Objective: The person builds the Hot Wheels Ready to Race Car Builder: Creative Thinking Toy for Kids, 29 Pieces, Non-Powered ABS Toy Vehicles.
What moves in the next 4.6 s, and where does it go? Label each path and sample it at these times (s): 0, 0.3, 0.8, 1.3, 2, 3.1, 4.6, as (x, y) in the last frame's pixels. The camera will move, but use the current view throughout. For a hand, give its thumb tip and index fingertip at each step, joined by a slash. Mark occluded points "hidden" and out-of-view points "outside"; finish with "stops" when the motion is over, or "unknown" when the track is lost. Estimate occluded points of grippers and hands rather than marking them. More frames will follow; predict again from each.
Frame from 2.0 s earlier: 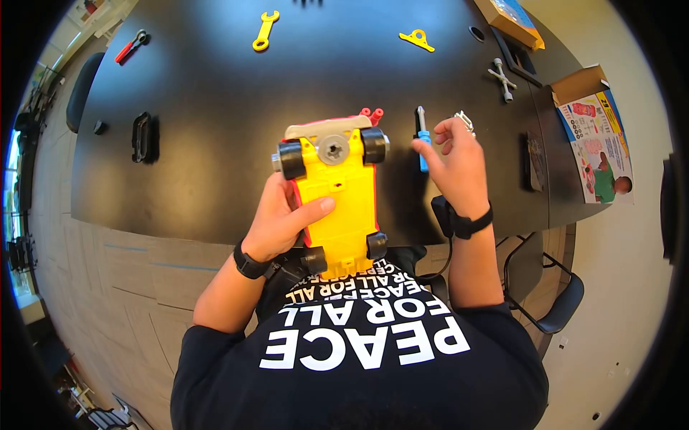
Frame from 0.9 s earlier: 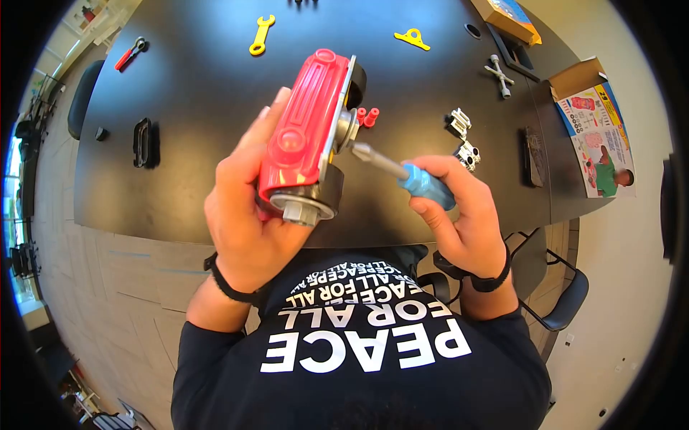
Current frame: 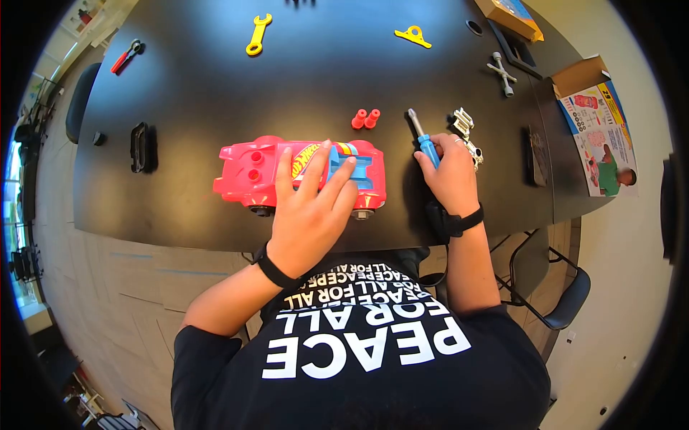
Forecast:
red and yellow toy car: (300, 175) (317, 171) (331, 165) stops
chrome engine piece with two holes: (474, 154) (474, 154) (476, 145) (335, 213) (295, 164) (305, 166) (305, 166)
red plastic screw: (358, 119) (358, 119) (358, 119) (358, 119) (358, 119) (306, 170) (306, 195)
red plastic screw: (372, 119) (372, 119) (372, 119) (372, 119) (372, 119) (340, 208) (324, 192)
left hand: (343, 189)/(342, 185) (358, 188)/(362, 181) (371, 219)/(376, 166) (338, 240)/(337, 184) (287, 184)/(291, 142) (296, 178)/(293, 143) (308, 201)/(297, 179)
right hand: (420, 150)/(430, 141) (447, 146)/(463, 133) (476, 151)/(486, 128) (340, 214)/(343, 217) (408, 162)/(410, 138) (370, 193)/(364, 170) (335, 197)/(339, 177)

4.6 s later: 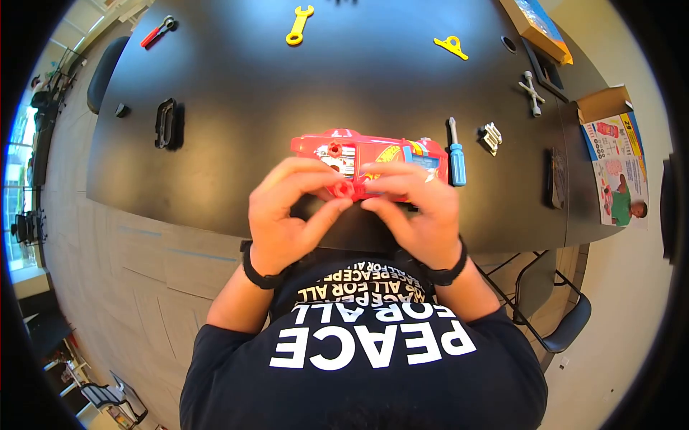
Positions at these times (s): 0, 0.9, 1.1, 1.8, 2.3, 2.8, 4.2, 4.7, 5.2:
red and yellow toy car: (369, 167) (366, 169) (371, 169) (366, 175) (367, 174) (370, 175) (367, 179) stops
blue-handled toy screwdriver: (455, 149) (467, 142) (455, 128) (338, 140) (337, 125) (346, 112) (344, 130) (337, 164) (342, 162)
red plastic screw: (342, 190) (336, 151) stops
red plastic screw: (362, 189) (335, 172) stops
left hand: (344, 196)/(338, 173) (333, 173)/(319, 129) (360, 185)/(342, 135) (346, 149)/(335, 124) (341, 143)/(336, 113) (334, 135)/(333, 102) (336, 149)/(339, 128) (334, 168)/(328, 150) (331, 170)/(334, 145)
right hand: (371, 196)/(379, 176) (471, 148)/(477, 131) (467, 141)/(469, 113) (365, 139)/(345, 122) (353, 116)/(326, 103) (354, 120)/(346, 85) (339, 135)/(329, 108) (343, 169)/(316, 145) (327, 184)/(336, 136)

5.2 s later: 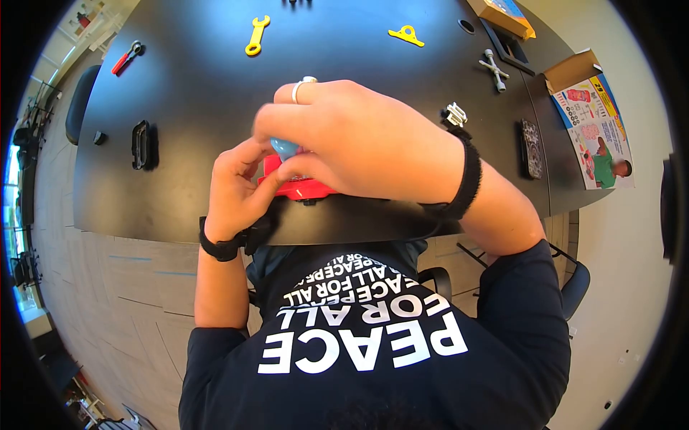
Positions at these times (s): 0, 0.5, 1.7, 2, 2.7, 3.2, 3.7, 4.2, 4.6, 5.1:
red and yellow toy car: (326, 172) (322, 172) (322, 178) (326, 176) (336, 165) (336, 165) (336, 163) (333, 165) (333, 163) (316, 124)
blue-handled toy screwdriver: (284, 149) (284, 146) (294, 158) (296, 161) (473, 157) (472, 122) (449, 143) (409, 159) (414, 156) (454, 137)
chrome ribbed exhaust piece: (455, 115) (455, 115) (455, 115) (455, 115) (455, 115) (455, 115) (414, 133) (383, 163) (386, 159) (364, 120)
left hand: (292, 166)/(291, 143) (291, 171)/(288, 134) (293, 168)/(287, 148) (299, 171)/(293, 146) (156, 143)/(142, 120) (190, 140)/(176, 113) (350, 187)/(360, 146) (339, 176)/(371, 146) (333, 173)/(370, 153) (301, 130)/(345, 110)
right hand: (283, 177)/(285, 131) (286, 160)/(287, 130) (303, 164)/(291, 148) (306, 166)/(295, 150) (485, 134)/(484, 109) (452, 125)/(461, 103) (420, 151)/(424, 125) (389, 173)/(389, 148) (398, 160)/(397, 149) (462, 124)/(464, 113)

